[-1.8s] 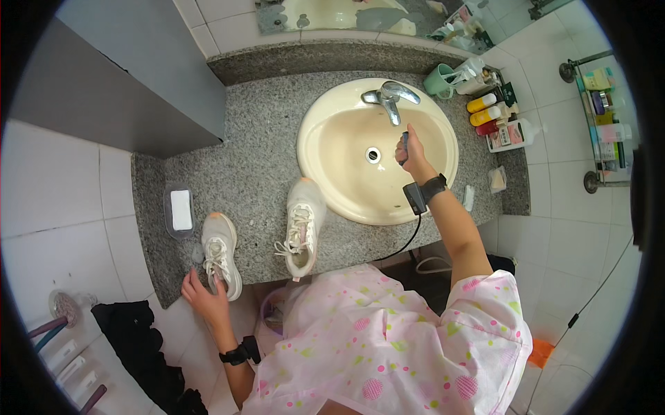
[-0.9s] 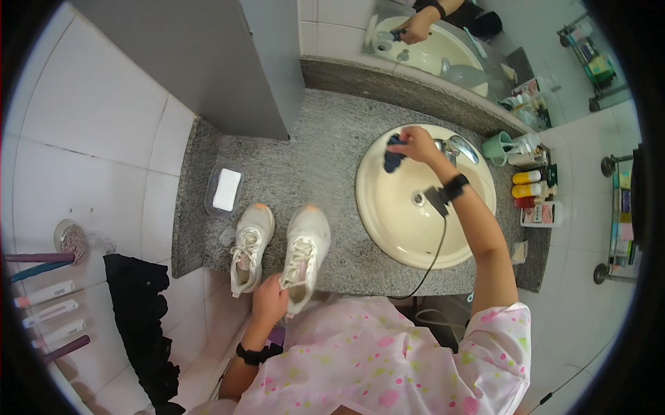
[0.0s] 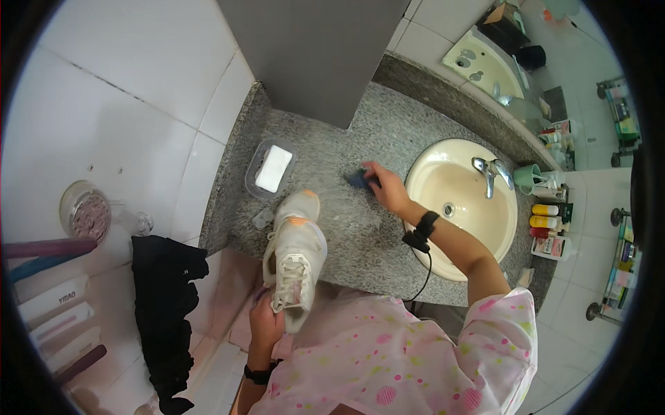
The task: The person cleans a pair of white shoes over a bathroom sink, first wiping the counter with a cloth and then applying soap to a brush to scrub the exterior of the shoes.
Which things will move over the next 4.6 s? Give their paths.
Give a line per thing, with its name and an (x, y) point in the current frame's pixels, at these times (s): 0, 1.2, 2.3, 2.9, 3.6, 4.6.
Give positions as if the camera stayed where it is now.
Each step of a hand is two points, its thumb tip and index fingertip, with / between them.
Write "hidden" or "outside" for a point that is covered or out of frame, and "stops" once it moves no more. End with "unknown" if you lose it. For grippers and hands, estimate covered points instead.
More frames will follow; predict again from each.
white sneaker with peach trim: (297, 268) (293, 271) (292, 272) (292, 276) (285, 270) (282, 257)
small blue cloth: (361, 179) (357, 148) (363, 198) (388, 228) (339, 261) (498, 239)
left hand: (278, 306)/(277, 292) (277, 310)/(278, 302) (281, 309)/(280, 299) (278, 308)/(276, 302) (269, 302)/(270, 292) (264, 286)/(266, 277)
right hand: (370, 183)/(363, 167) (371, 156)/(362, 145) (374, 194)/(363, 188) (398, 241)/(394, 229) (350, 281)/(336, 264) (498, 237)/(494, 229)

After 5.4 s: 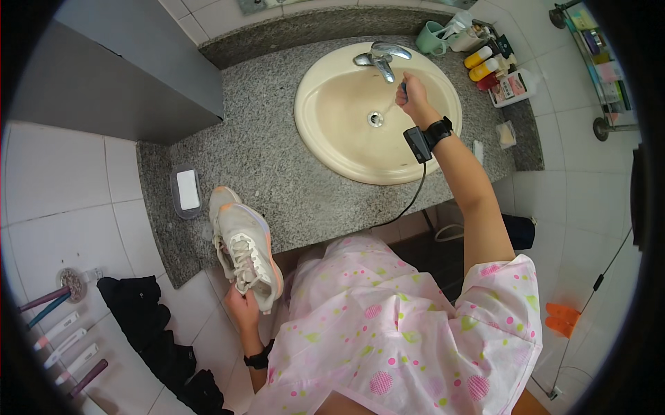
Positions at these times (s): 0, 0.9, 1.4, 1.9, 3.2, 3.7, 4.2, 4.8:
white sneaker with peach trim: (249, 254) (265, 228) (278, 239) (301, 216) stops
small blue cloth: (404, 90) (471, 94) stops
dark navy towel: (519, 231) (519, 231) (519, 231) (534, 240) (266, 239) (258, 152) (233, 105) (242, 120)
left hand: (246, 288)/(245, 277) (252, 266)/(251, 254) (245, 265)/(241, 260) (193, 257)/(189, 242) (202, 279)/(198, 272) (203, 212)/(195, 194) (202, 177)/(203, 173) (227, 159)/(207, 150)
right hand: (404, 72)/(405, 82) (480, 114)/(493, 116) (535, 237)/(542, 244) (549, 257)/(547, 258) (270, 234)/(243, 191) (323, 97)/(308, 86) (301, 85)/(295, 84) (246, 106)/(230, 92)

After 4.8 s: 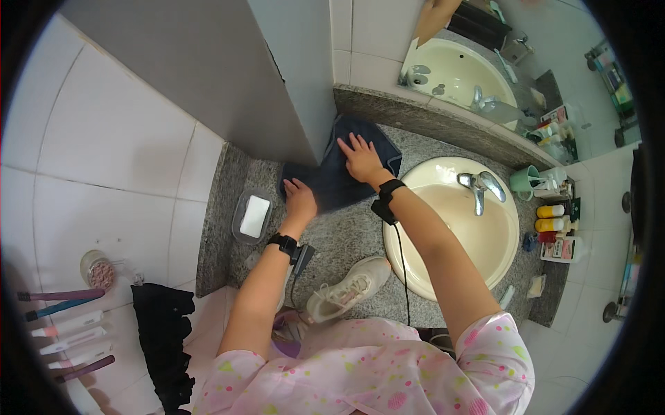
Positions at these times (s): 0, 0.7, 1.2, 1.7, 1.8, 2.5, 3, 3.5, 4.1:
white sneaker with peach trim: (349, 289) (349, 289) (349, 289) (349, 289) (349, 289) (349, 289) (349, 283) (353, 268) (356, 270)
white sneaker with peach trim: (282, 292) (282, 292) (282, 292) (282, 292) (282, 292) (282, 292) (278, 271) (311, 265) (322, 262)
left hand: (308, 198)/(293, 178) (302, 191)/(291, 169) (299, 194)/(291, 170) (298, 194)/(293, 172) (298, 203)/(295, 179) (300, 218)/(299, 201) (270, 280)/(261, 253) (299, 272)/(298, 250) (249, 223)/(258, 225)
right hand: (349, 162)/(341, 140) (343, 156)/(341, 131) (335, 156)/(335, 133) (349, 163)/(343, 142) (354, 172)/(348, 153) (394, 197)/(386, 179) (354, 291)/(369, 252) (364, 266)/(371, 242) (383, 284)/(387, 264)

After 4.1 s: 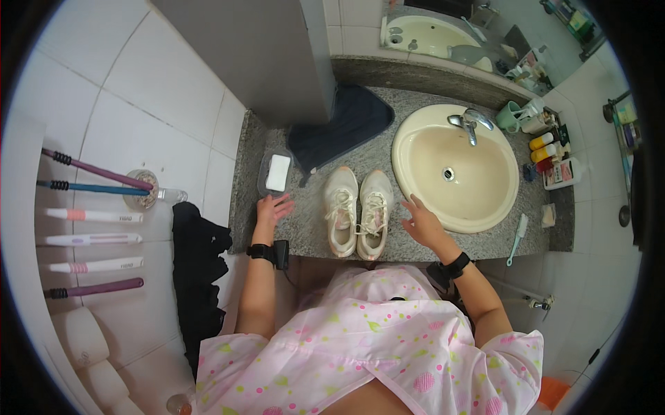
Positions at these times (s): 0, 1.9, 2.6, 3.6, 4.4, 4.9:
clear plastic soap dish: (275, 174) (526, 191) (536, 193) stops
white rectangular soap bar: (277, 172) (527, 192) (537, 193) stops
small clear plastic piece: (280, 216) (280, 216) (280, 216) (363, 235) (540, 242) (549, 238)
left hand: (269, 192)/(277, 195) (258, 217)/(261, 214) (289, 233)/(269, 215) (369, 250)/(374, 221) (268, 222)/(255, 211) (322, 231)/(313, 231)
right hand: (405, 223)/(405, 203) (524, 210)/(520, 212) (532, 212)/(532, 212) (390, 252)/(388, 232) (537, 246)/(541, 249) (521, 238)/(524, 232)

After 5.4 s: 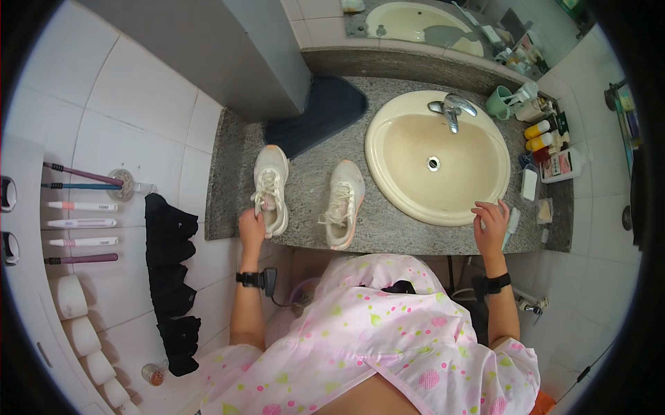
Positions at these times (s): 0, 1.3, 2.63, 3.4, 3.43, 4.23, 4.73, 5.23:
white sneaker with peach trim: (344, 203) (344, 202) (318, 185) stops
white sneaker with peach trim: (271, 190) (257, 154) stops
white rectangular soap bar: (529, 185) (529, 185) (528, 183) (525, 175) (523, 172) (428, 178) (415, 175) (412, 176)
mint green scrub brush: (511, 226) (511, 226) (537, 178) (522, 166) (522, 164) (425, 152) (453, 149) (430, 164)
left hand: (261, 212)/(258, 215) (334, 231)/(329, 209) (300, 184)/(293, 156) (296, 203)/(289, 178) (298, 202)/(290, 178) (412, 149)/(412, 149) (407, 154)/(421, 156) (396, 148)/(417, 154)
right hand: (480, 215)/(477, 212) (449, 220)/(449, 209) (520, 190)/(533, 191) (516, 185)/(522, 184) (515, 184)/(522, 183) (417, 194)/(420, 177) (459, 175)/(461, 167) (444, 194)/(437, 168)

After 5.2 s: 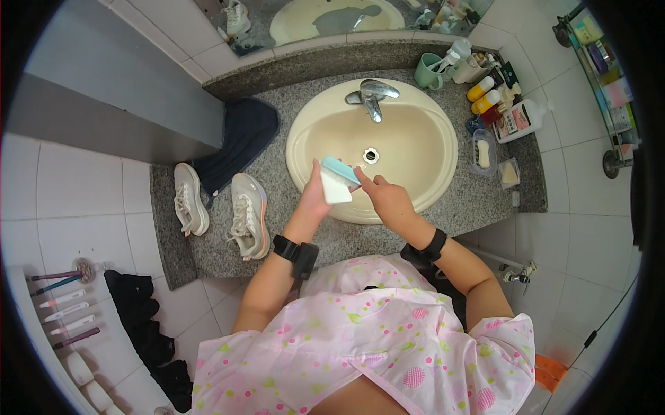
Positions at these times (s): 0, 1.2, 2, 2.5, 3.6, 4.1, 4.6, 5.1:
white rectangular soap bar: (335, 186) (326, 181) (312, 179) (312, 181) (321, 186) (321, 187) (309, 184) (303, 179)
mint green scrub brush: (345, 172) (357, 165) (350, 205) (329, 190) (367, 160) (325, 182) (344, 180) (324, 201)
left hand: (314, 159)/(340, 158) (301, 157)/(324, 153) (289, 159)/(310, 153) (290, 159)/(312, 153) (311, 168)/(323, 156) (299, 166)/(320, 160) (290, 163)/(310, 153) (283, 166)/(303, 154)
right hand: (377, 195)/(361, 169) (383, 189)/(371, 165) (384, 214)/(364, 199) (363, 204)/(347, 184) (384, 184)/(372, 172) (356, 202)/(342, 178) (378, 198)/(365, 177) (357, 219)/(343, 199)

